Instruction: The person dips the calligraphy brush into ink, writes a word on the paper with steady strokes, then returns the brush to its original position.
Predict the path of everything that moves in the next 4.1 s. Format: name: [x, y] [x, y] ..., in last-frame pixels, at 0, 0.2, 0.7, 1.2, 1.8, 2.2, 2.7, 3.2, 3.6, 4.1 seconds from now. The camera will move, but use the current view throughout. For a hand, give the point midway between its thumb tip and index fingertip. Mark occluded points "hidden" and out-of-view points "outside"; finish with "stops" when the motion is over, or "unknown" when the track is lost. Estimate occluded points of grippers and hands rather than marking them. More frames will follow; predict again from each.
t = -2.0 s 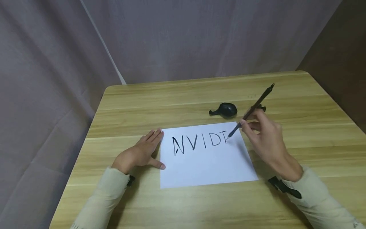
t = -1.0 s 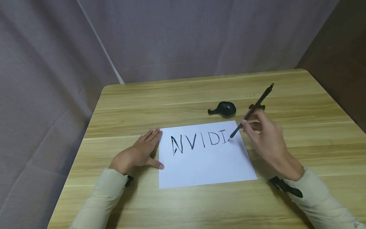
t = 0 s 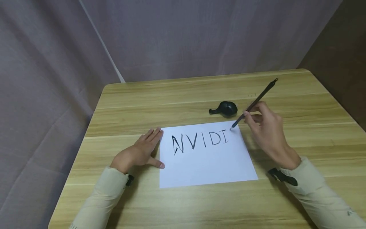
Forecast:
dark calligraphy brush: [254, 104] [253, 105] [252, 112] [258, 101] [256, 104] [255, 106] [256, 109] [259, 105] [255, 107] [252, 107]
right hand: [252, 111] [251, 114] [251, 121] [255, 109] [253, 111] [253, 113] [256, 116] [258, 115] [252, 115] [251, 116]

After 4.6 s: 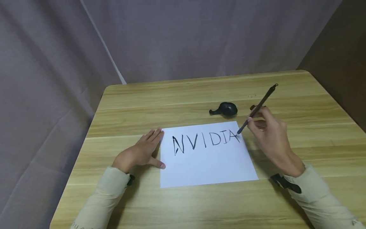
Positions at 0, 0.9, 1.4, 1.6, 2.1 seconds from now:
dark calligraphy brush: [257, 109] [279, 94] [276, 107] [268, 109] [250, 115]
right hand: [256, 116] [273, 100] [268, 105] [265, 106] [261, 111]

